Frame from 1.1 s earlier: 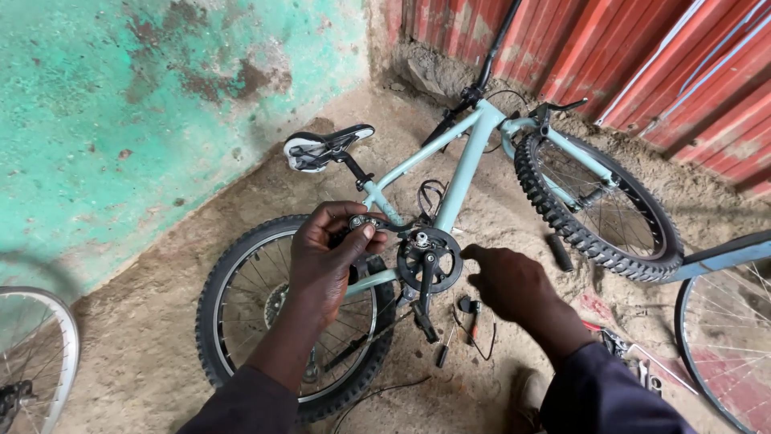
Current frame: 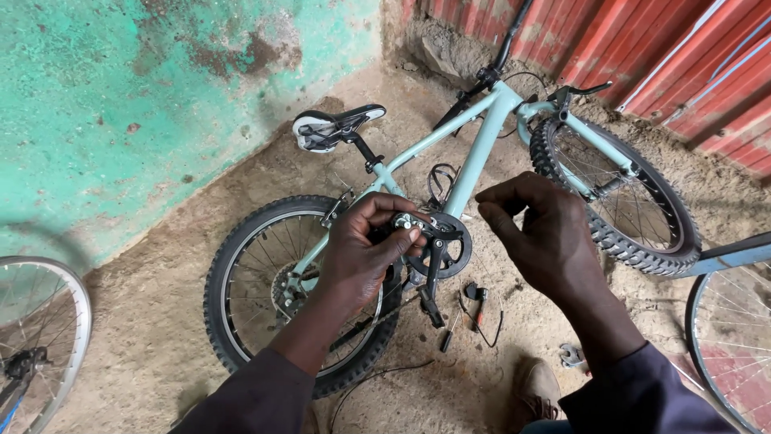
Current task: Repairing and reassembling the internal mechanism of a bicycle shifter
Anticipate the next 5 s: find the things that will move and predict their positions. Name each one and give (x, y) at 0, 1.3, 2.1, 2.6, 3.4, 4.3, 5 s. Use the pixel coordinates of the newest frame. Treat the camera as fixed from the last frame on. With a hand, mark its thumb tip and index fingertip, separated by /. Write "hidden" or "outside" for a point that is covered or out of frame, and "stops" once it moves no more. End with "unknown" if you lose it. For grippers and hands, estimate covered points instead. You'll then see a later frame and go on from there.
black and silver bicycle shifter mechanism: (405, 224) (412, 239) stops
left hand: (413, 230)/(408, 209) (421, 260)/(418, 226) (418, 261)/(420, 228) (416, 264)/(421, 229) (415, 266)/(420, 228) (423, 266)/(424, 232) (420, 260)/(422, 226)
right hand: (484, 209)/(486, 206) (435, 266)/(443, 252) (430, 269)/(442, 246) (437, 263)/(441, 243) (435, 266)/(440, 258) (433, 268)/(436, 252) (429, 264)/(441, 250)

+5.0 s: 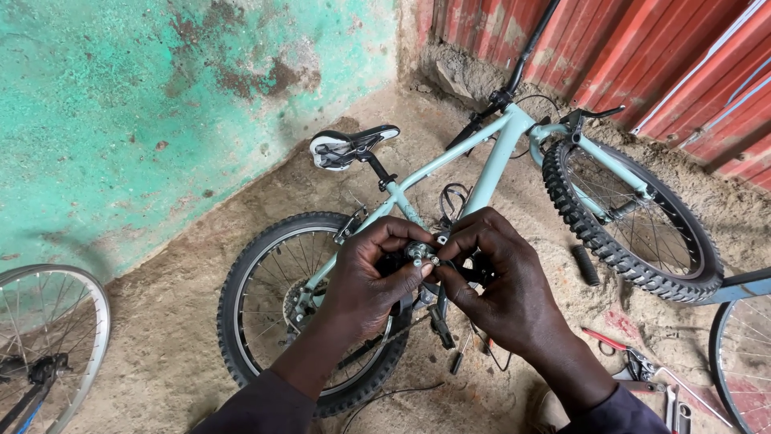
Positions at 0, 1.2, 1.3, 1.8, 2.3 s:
black and silver bicycle shifter mechanism: (420, 256) (416, 259) (417, 261) (423, 272) (421, 273)
left hand: (426, 276)/(428, 242) (423, 278)/(429, 250) (423, 277)/(431, 250) stops
right hand: (435, 280)/(447, 267) (442, 277)/(439, 271) (442, 278)/(440, 272) (433, 292)/(438, 288) (446, 277)/(443, 280)

